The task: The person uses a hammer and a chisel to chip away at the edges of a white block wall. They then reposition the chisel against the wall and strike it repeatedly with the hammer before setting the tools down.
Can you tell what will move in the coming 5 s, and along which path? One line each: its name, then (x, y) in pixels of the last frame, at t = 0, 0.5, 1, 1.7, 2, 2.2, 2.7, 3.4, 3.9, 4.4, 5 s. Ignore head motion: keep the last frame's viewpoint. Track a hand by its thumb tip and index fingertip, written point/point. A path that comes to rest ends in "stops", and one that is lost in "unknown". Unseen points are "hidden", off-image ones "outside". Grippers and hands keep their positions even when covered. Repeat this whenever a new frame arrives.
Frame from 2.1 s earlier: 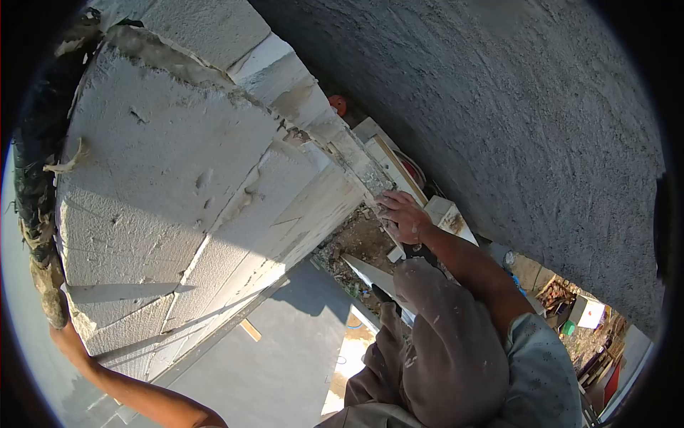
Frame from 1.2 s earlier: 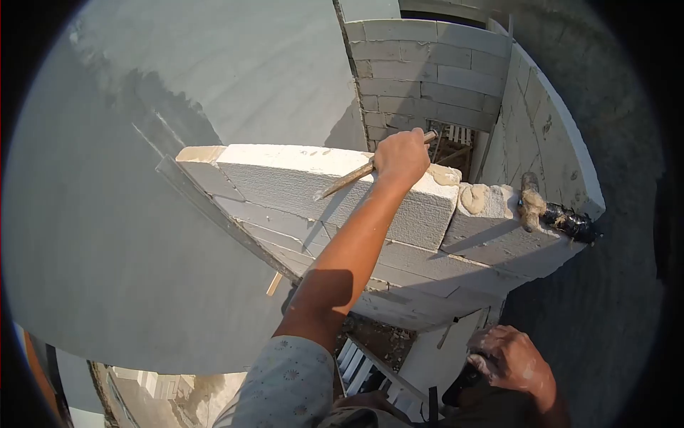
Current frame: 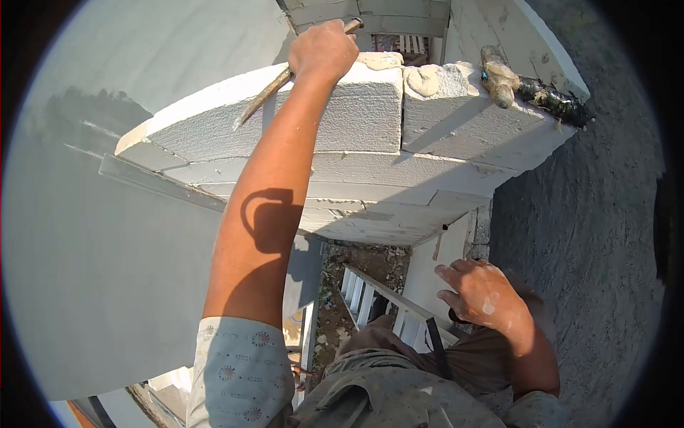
hammer with black taped handle: (529, 93) (529, 93) (529, 93) (529, 93) (529, 93) (529, 93) (541, 99) (553, 221) (505, 233) (505, 228) (500, 225)
steel chisel: (296, 71) (295, 73) (295, 74) (302, 64) (303, 64) (300, 66) (305, 62) (320, 33) (221, 26) hidden hidden
left hand: (351, 37)/(338, 35) (350, 37)/(337, 39) (350, 35)/(338, 38) (354, 34)/(337, 33) (353, 35)/(335, 33) (351, 33)/(333, 29) (356, 34)/(337, 35) (340, 34)/(325, 37) (232, 24)/(230, 15) (227, 26)/(228, 16) (213, 26)/(218, 14)
right hand: (448, 296)/(446, 274) (441, 310)/(438, 284) (441, 312)/(439, 284) (442, 311)/(440, 296) (457, 293)/(453, 278) (537, 191)/(541, 153) (536, 111)/(543, 90) (554, 203)/(555, 209) (513, 220)/(505, 227) (511, 214)/(506, 219) (507, 211)/(501, 216)

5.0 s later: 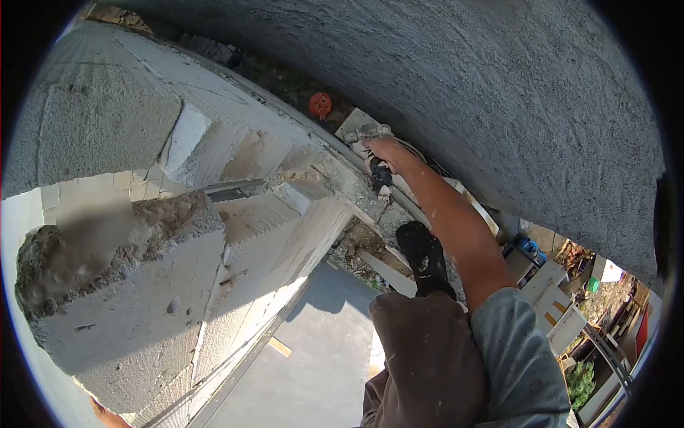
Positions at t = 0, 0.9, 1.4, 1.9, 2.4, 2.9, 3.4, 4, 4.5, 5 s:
hammer with black taped handle: (376, 159) (366, 162) (390, 134) (388, 148) (382, 171) (383, 180) (371, 170) (364, 166) (382, 143) (393, 131)
right hand: (362, 141)/(365, 149) (353, 146)/(361, 150) (382, 123)/(381, 131) (384, 127)/(386, 134) (370, 151)/(374, 161) (372, 166)/(375, 174) (357, 158)/(365, 163) (351, 147)/(359, 154) (376, 128)/(385, 134) (394, 113)/(393, 121)

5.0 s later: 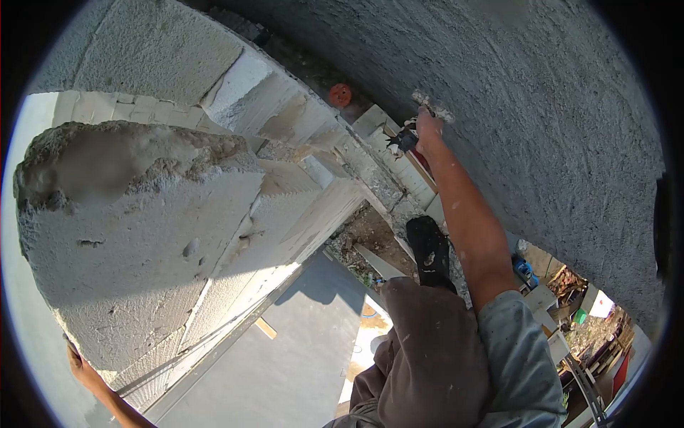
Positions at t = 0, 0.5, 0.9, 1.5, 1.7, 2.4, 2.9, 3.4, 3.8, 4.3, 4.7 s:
hammer with black taped handle: (417, 127) (407, 130) (386, 152) (392, 155) (408, 154) (418, 147) (402, 156) (416, 228) (421, 231) (422, 242) (422, 242)
right hand: (421, 110)/(419, 118) (403, 107)/(400, 116) (375, 136)/(377, 144) (379, 137)/(381, 146) (397, 131)/(397, 138) (413, 127)/(411, 133) (386, 143)/(392, 147) (409, 227)/(421, 219) (404, 238)/(426, 228) (347, 165)/(350, 156) (346, 158)/(346, 148)

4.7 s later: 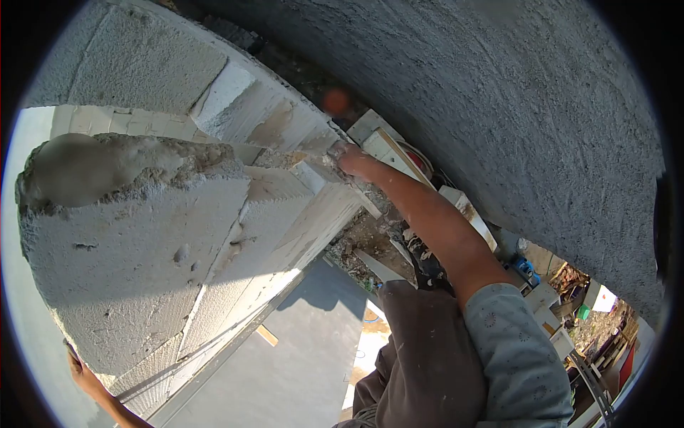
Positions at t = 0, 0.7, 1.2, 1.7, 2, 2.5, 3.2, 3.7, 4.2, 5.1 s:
hammer with black taped handle: (414, 244) (414, 244) (414, 244) (414, 244) (414, 244) (414, 244) (414, 244) (418, 240) (417, 240) (435, 211)
steel chisel: (72, 353) (72, 352) (71, 352) (72, 356) (73, 358) (71, 355) (71, 352) (70, 351) outside (348, 189)
left hand: (75, 351)/(66, 341) (75, 349)/(67, 341) (76, 351)/(68, 341) (77, 352)/(70, 342) (77, 352)/(69, 342) (76, 352)/(68, 341) (76, 352)/(67, 342) (73, 345)/(66, 338) outside (354, 188)/(352, 185)
right hand: (339, 163)/(340, 153) (335, 168)/(332, 150) (344, 136)/(342, 128) (351, 127)/(352, 127) (343, 159)/(336, 157) (358, 167)/(356, 161) (337, 172)/(331, 159) (406, 227)/(428, 214) (406, 247)/(417, 223) (430, 225)/(435, 201)

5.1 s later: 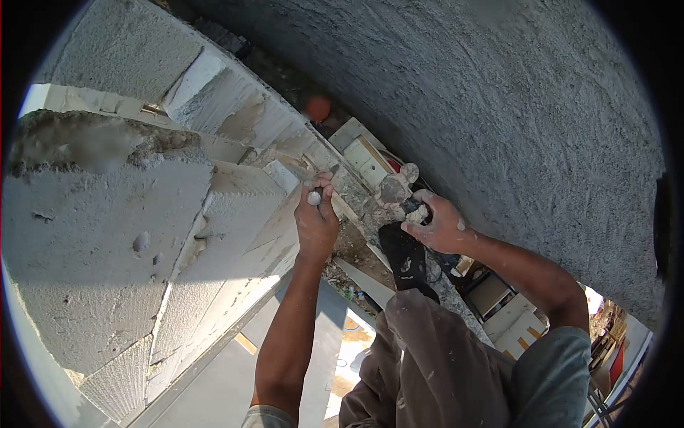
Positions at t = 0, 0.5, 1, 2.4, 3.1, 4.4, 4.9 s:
hammer with black taped handle: (411, 209) (438, 155) (382, 150) (409, 118) (468, 131) (504, 135) (501, 128)
steel chisel: (322, 187) (327, 154) (328, 155) (324, 125) (348, 93) (391, 114) (399, 118)
left hand: (328, 186)/(326, 184) (340, 154)/(335, 152) (339, 156)/(333, 144) (328, 125)/(330, 116) (353, 97)/(356, 91) (394, 123)/(388, 118) (397, 126)/(393, 121)
right hand: (408, 226)/(412, 202) (388, 191)/(385, 141) (375, 178)/(373, 148) (377, 123)/(387, 107) (431, 124)/(439, 110) (493, 93)/(490, 103) (497, 99)/(495, 104)

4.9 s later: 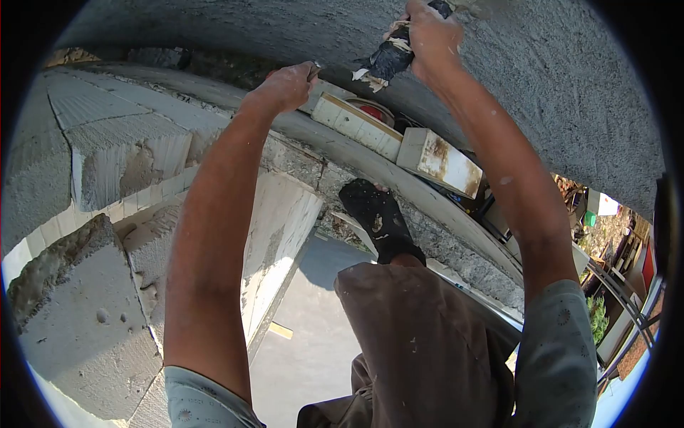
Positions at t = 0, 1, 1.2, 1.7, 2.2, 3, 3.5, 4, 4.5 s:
hammer with black taped handle: (406, 37) (413, 75) (380, 62) (300, 93) (293, 79) (265, 98) (300, 92) (268, 73) (317, 90)
steel chisel: (310, 73) (224, 108) (234, 111) (241, 102) (245, 106) (240, 122) (230, 103) (235, 124) (227, 132)
left hand: (309, 83)/(306, 79) (230, 110)/(233, 104) (237, 114)/(241, 107) (243, 109)/(245, 99) (244, 110)/(246, 103) (240, 119)/(240, 112) (236, 109)/(232, 104) (242, 124)/(241, 118) (233, 133)/(236, 126)
right hand: (403, 5)/(404, 12) (385, 64)/(398, 64) (345, 53)/(363, 47) (282, 106)/(282, 79) (281, 99)/(287, 69) (261, 106)/(269, 88) (288, 108)/(295, 69) (214, 86)/(230, 40) (296, 101)/(302, 71)

